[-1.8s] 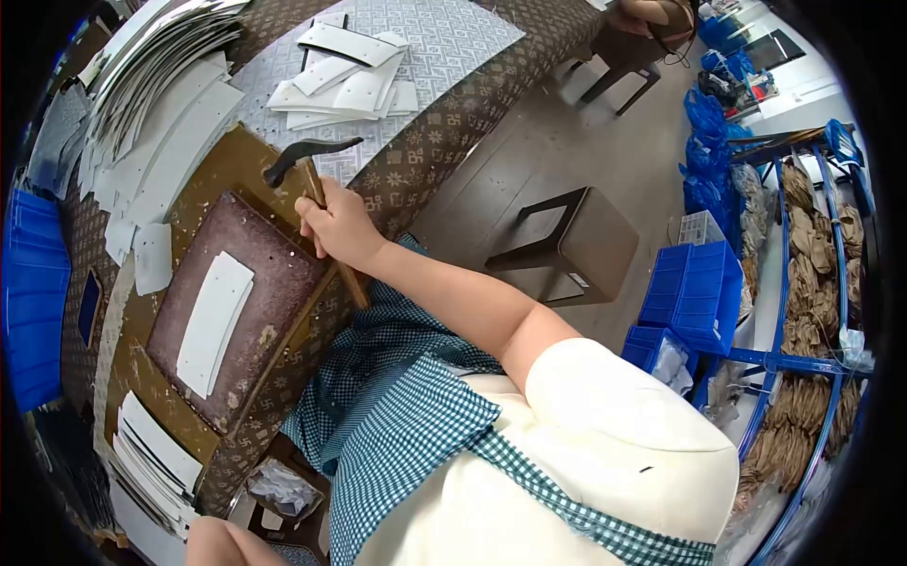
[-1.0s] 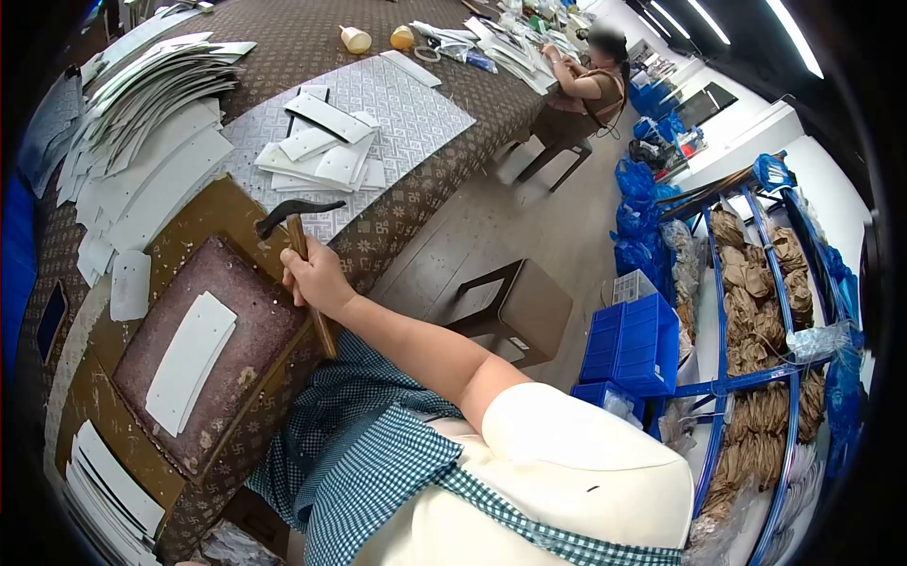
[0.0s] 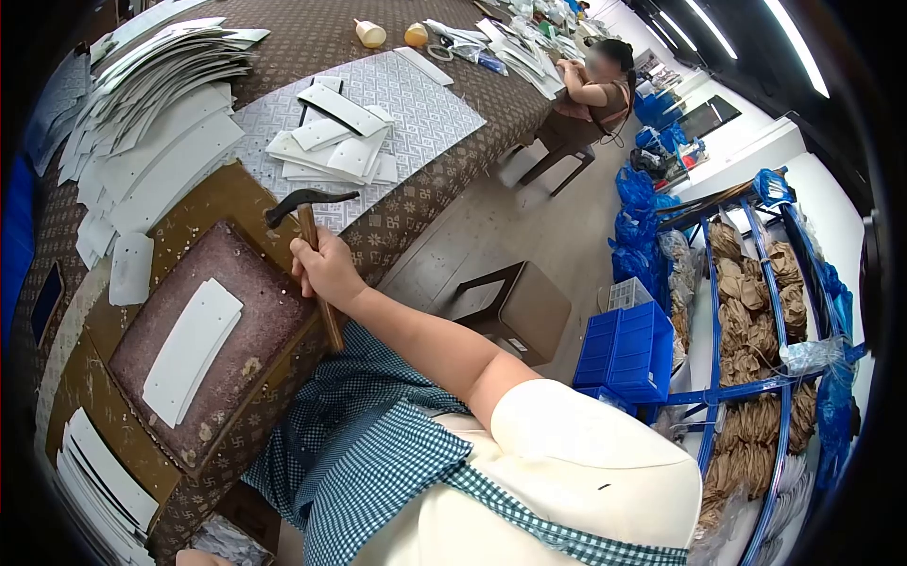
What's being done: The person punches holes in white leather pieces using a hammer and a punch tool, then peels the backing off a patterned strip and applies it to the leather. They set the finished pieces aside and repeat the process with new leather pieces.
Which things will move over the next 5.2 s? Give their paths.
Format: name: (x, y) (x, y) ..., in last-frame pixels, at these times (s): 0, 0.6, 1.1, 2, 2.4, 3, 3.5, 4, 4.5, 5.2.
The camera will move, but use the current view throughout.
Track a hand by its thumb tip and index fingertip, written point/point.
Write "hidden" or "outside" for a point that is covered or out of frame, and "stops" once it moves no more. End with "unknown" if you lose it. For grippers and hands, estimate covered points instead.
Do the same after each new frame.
wooden-handled hammer: (310, 241) (309, 238) (312, 239) (316, 238) (272, 264) (220, 311) (221, 310) (176, 275) (104, 265) (212, 290)
white-wrapped punch tool: hidden hidden (157, 405) (193, 343) (127, 367) (142, 352) (153, 344) (156, 332) stops
white leather pieces with patterned underside: (191, 351) (191, 351) (194, 345) (227, 303) (213, 316) stops
left hand: (306, 552)/(306, 552) (273, 551)/(272, 555) (177, 395)/(152, 376) (214, 347)/(192, 316) (139, 364)/(131, 345) (150, 345)/(150, 346) (161, 336)/(158, 338) (165, 334)/(161, 333) (163, 337)/(159, 338) (169, 341)/(165, 330)
right hand: (295, 240)/(299, 247) (296, 240)/(298, 247) (295, 242)/(297, 250) (301, 240)/(302, 250) (258, 278)/(256, 279) (206, 319)/(212, 323) (203, 318)/(213, 325) (171, 310)/(182, 302) (115, 311)/(136, 289) (198, 302)/(206, 307)

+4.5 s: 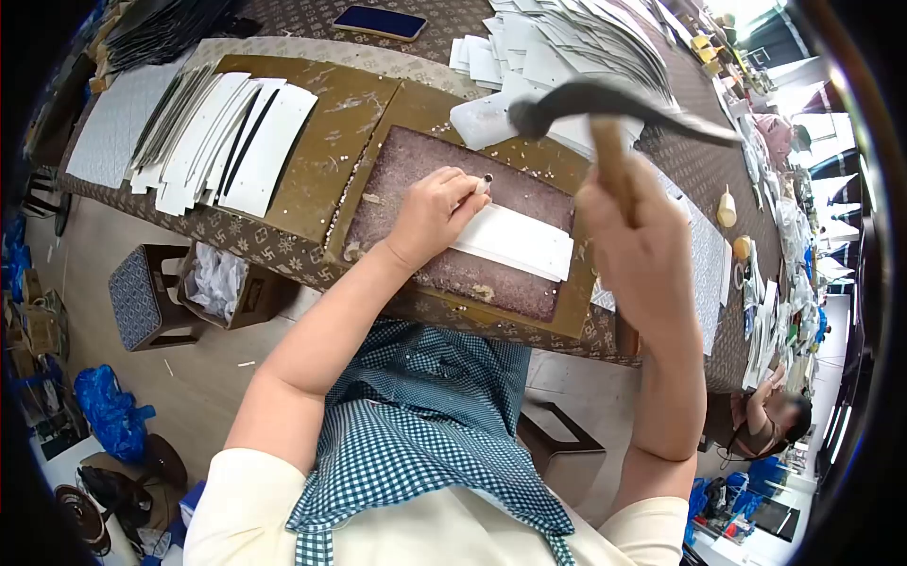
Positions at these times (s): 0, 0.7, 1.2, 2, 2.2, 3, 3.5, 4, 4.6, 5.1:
wooden-handled hammer: (612, 163) (551, 238) (541, 244) (555, 228) (743, 198) (593, 259) (589, 281) (597, 288) (747, 275) (778, 253)
white-wrapped punch tool: (482, 185) (480, 188) (454, 195) (473, 210) (474, 213) (475, 215) (455, 180) (566, 213) (579, 222) (579, 224)
left hand: (484, 198)/(479, 193) (477, 202)/(481, 193) (468, 210)/(464, 197) (478, 227)/(475, 218) (477, 227)/(473, 219) (475, 231)/(470, 220) (474, 192)/(459, 196) (570, 230)/(567, 221) (577, 238)/(571, 231) (573, 237)/(570, 229)
right hand: (585, 189)/(592, 198) (537, 227)/(529, 234) (528, 234)/(523, 238) (538, 232)/(540, 238) (677, 217)/(661, 206) (575, 268)/(576, 273) (584, 269)/(575, 271) (592, 275)/(583, 274) (725, 273)/(716, 265) (758, 251)/(743, 250)

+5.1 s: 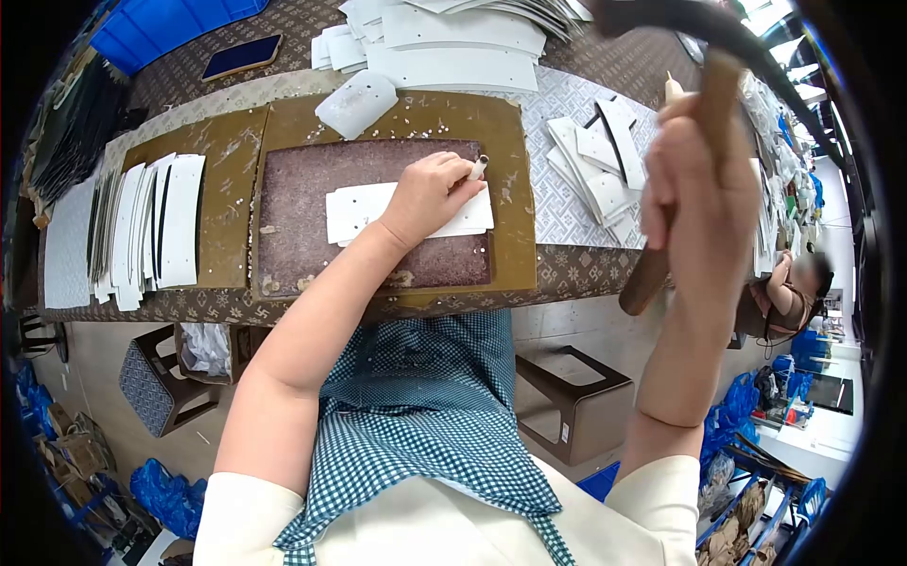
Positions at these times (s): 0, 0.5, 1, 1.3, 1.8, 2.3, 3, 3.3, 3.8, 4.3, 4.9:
wooden-handled hammer: (713, 106) (559, 219) (524, 236) (525, 236) (525, 236) (772, 237) (571, 225) (537, 227) (530, 231) (538, 236) (539, 233)
white-wrapped punch tool: (478, 168) (478, 173) (442, 155) (458, 185) (466, 192) (479, 196) (479, 198) (481, 198) (399, 168) (357, 206) (519, 80)
white leather pieces with patterned underside: (408, 211) (408, 211) (408, 211) (408, 211) (408, 211) (408, 211) (408, 211) (408, 211) (408, 211) (415, 211) (568, 89)
left hand: (477, 185)/(471, 178) (482, 188)/(477, 178) (461, 170)/(453, 168) (470, 205)/(469, 194) (474, 211)/(471, 201) (482, 212)/(472, 206) (480, 213)/(463, 212) (477, 213)/(477, 198) (419, 172)/(430, 162) (367, 230)/(362, 195) (539, 99)/(542, 93)
right hand: (676, 114)/(657, 122) (541, 212)/(536, 218) (511, 226)/(508, 229) (511, 225)/(508, 230) (511, 225)/(508, 230) (726, 231)/(701, 199) (552, 232)/(557, 231) (525, 212)/(516, 218) (521, 217)/(510, 220) (528, 227)/(520, 228) (529, 224)/(521, 226)

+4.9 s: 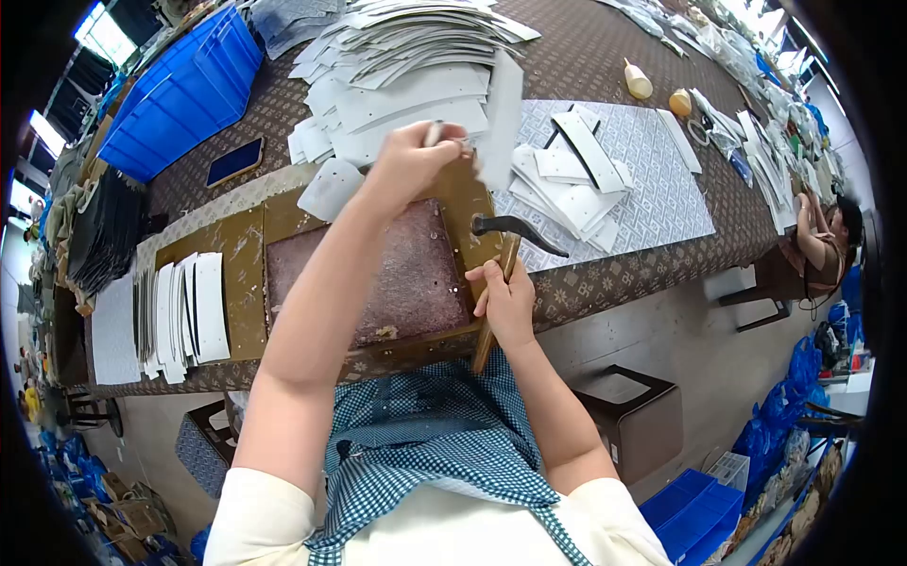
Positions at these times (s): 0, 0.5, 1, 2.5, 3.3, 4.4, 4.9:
wooden-handled hammer: (506, 266) (506, 270) (506, 268) (401, 279) (399, 279) (335, 238) (371, 253)
white-wrapped punch tool: (432, 136) (278, 237) hidden (294, 277) (310, 268) (321, 265) (321, 263)
white leather pieces with patterned underside: (500, 120) (583, 133) stops
white leather pieces with black edges: (211, 306) (211, 306) (211, 306) (374, 284) stops
left hand: (453, 146)/(460, 138) (289, 239)/(285, 229) (210, 315)/(187, 316) (302, 278)/(300, 266) (320, 274)/(319, 269) (328, 276)/(325, 274) (330, 274)/(326, 271)
right hand: (492, 261)/(488, 263) (492, 262)/(488, 262) (492, 259)/(489, 262) (383, 279)/(388, 282) (381, 281)/(387, 284) (327, 260)/(349, 252) (359, 269)/(376, 269)

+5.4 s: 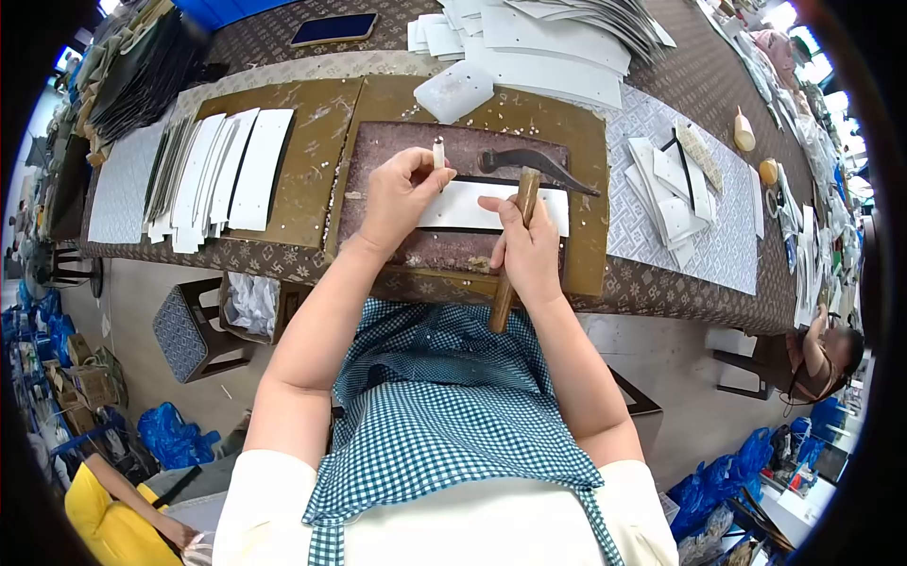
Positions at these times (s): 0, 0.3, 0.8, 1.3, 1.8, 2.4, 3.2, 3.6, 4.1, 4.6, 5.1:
wooden-handled hammer: (523, 209) (524, 211) (524, 208) (548, 165) (623, 89) (607, 225) (596, 235) (597, 235) (785, 190) (853, 210) (614, 228)
white-wrapped punch tool: (438, 154) (395, 155) (420, 198) (437, 202) (439, 199) (436, 200) (540, 173) (550, 172) (560, 176) stops
left hand: (448, 175)/(442, 168) (417, 158)/(398, 172) (434, 209)/(432, 192) (446, 212)/(441, 207) (443, 212)/(433, 210) (444, 212)/(446, 196) (548, 185)/(544, 176) (555, 186)/(556, 173) (558, 190)/(559, 181) stops
right hand: (508, 202)/(506, 210) (509, 203)/(506, 210) (508, 202)/(507, 210) (509, 192)/(519, 187) (549, 150)/(552, 146) (595, 209)/(586, 214) (585, 223)/(580, 225) (587, 223)/(580, 226) (750, 177)/(733, 171) (832, 145)/(799, 131) (600, 218)/(594, 222)

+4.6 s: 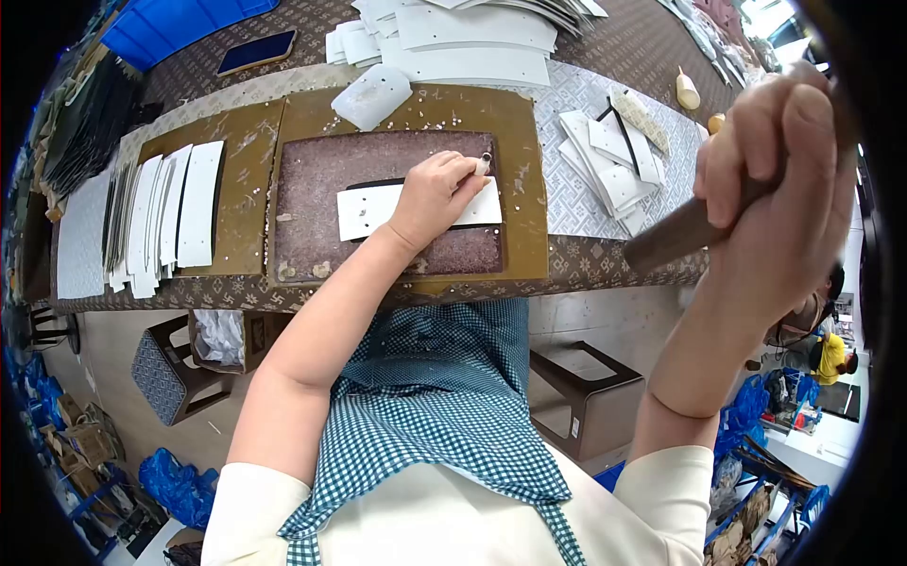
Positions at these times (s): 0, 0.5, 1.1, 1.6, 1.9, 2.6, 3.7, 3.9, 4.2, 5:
wooden-handled hammer: (808, 141) (545, 208) (526, 217) (527, 218) (526, 218) (565, 208) (523, 217) (526, 219) (530, 223) (557, 237)
white-wrapped punch tool: (482, 166) (480, 167) (450, 159) (467, 179) (475, 181) (487, 190) (461, 168) (394, 155) (363, 200) (533, 86)
white leather pieces with black edges: (417, 207) (417, 207) (417, 207) (417, 207) (417, 207) (417, 207) (417, 207) (417, 207) (424, 201) (587, 83)
left hand: (482, 179)/(478, 170) (484, 182)/(481, 172) (468, 173)/(448, 176) (479, 195)/(476, 180) (479, 199)/(476, 188) (487, 199)/(477, 191) (465, 178)/(456, 179) (411, 166)/(420, 157) (382, 218)/(364, 189) (566, 101)/(557, 93)
right hand: (765, 68)/(720, 61) (527, 199)/(523, 204) (512, 209)/(510, 215) (511, 211)/(511, 216) (510, 209)/(507, 212) (550, 214)/(563, 217) (509, 207)/(505, 213) (514, 205)/(508, 213) (518, 207)/(510, 211) (547, 225)/(538, 225)

